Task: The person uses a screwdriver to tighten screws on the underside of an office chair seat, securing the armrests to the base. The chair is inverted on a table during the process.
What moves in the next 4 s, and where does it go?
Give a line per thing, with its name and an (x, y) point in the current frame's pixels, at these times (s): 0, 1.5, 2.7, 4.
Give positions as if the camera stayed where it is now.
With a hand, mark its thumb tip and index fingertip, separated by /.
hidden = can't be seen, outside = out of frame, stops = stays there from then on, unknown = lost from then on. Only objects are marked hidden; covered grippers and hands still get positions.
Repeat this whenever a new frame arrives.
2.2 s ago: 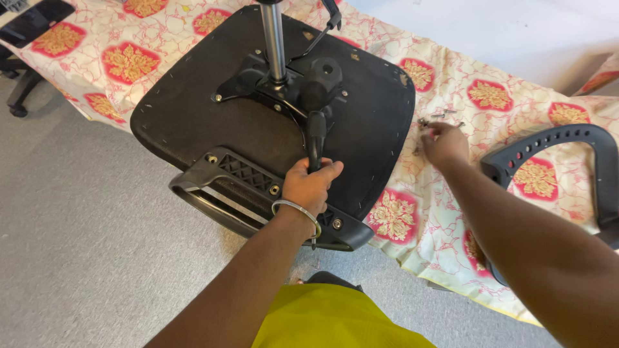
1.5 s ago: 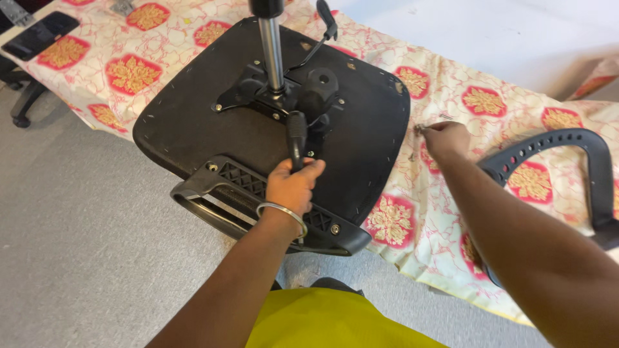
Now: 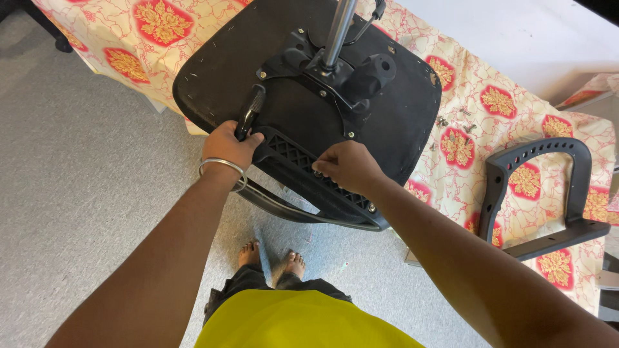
black-handled screwdriver: (246, 124) (351, 148) (368, 147) (356, 150)
left hand: (261, 136)/(248, 139) (346, 186)/(336, 152) (328, 183)/(326, 171) (329, 184)/(325, 173)
right hand: (316, 166)/(321, 168) (345, 139)/(367, 90) (367, 131)/(392, 97) (349, 137)/(367, 113)

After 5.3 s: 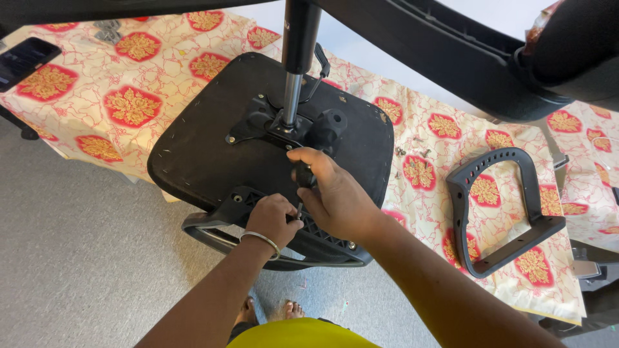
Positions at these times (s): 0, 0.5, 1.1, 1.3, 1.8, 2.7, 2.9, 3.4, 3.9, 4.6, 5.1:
right hand: (302, 192)/(295, 154) (301, 192)/(290, 153) (301, 197)/(294, 151) (299, 192)/(303, 148) (282, 192)/(286, 149) (300, 191)/(299, 150) (298, 192)/(287, 152) (291, 194)/(289, 151) (286, 197)/(276, 152) (285, 194)/(286, 149) (291, 193)/(287, 150)

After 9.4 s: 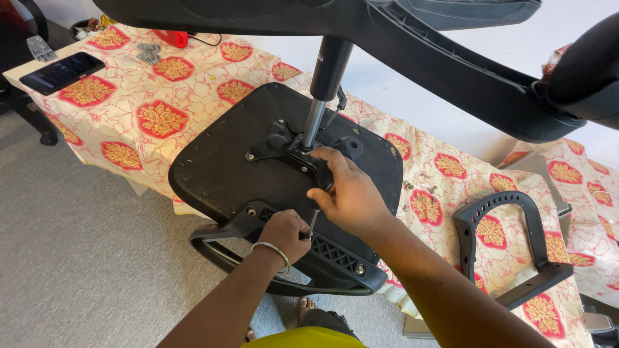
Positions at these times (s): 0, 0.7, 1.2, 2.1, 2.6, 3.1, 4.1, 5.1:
right hand: (309, 197)/(316, 151) (307, 206)/(305, 161) (319, 201)/(325, 158) (316, 203)/(327, 166) (310, 205)/(308, 168) (310, 203)/(317, 165) (317, 204)/(318, 162) (316, 202)/(326, 158)

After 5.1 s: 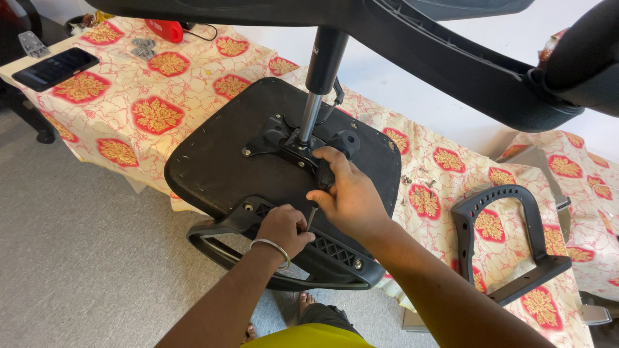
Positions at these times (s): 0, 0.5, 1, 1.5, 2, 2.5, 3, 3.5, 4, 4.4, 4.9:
right hand: (311, 196)/(320, 152) (320, 173)/(320, 166) (306, 167)/(293, 170) (321, 154)/(318, 152) (316, 165)/(314, 166) (309, 180)/(313, 153) (310, 186)/(319, 157) (314, 185)/(320, 161) (317, 184)/(322, 168) (314, 186)/(321, 173) (327, 203)/(311, 172)

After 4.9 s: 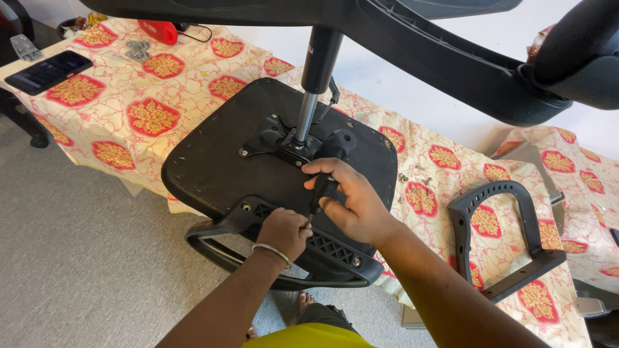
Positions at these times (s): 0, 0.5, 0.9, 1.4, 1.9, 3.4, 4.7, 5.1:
right hand: (326, 202)/(309, 171) (314, 199)/(324, 163) (323, 198)/(320, 162) (308, 195)/(327, 164) (317, 203)/(314, 158) (318, 192)/(329, 157) (317, 198)/(329, 162) (336, 196)/(326, 161)

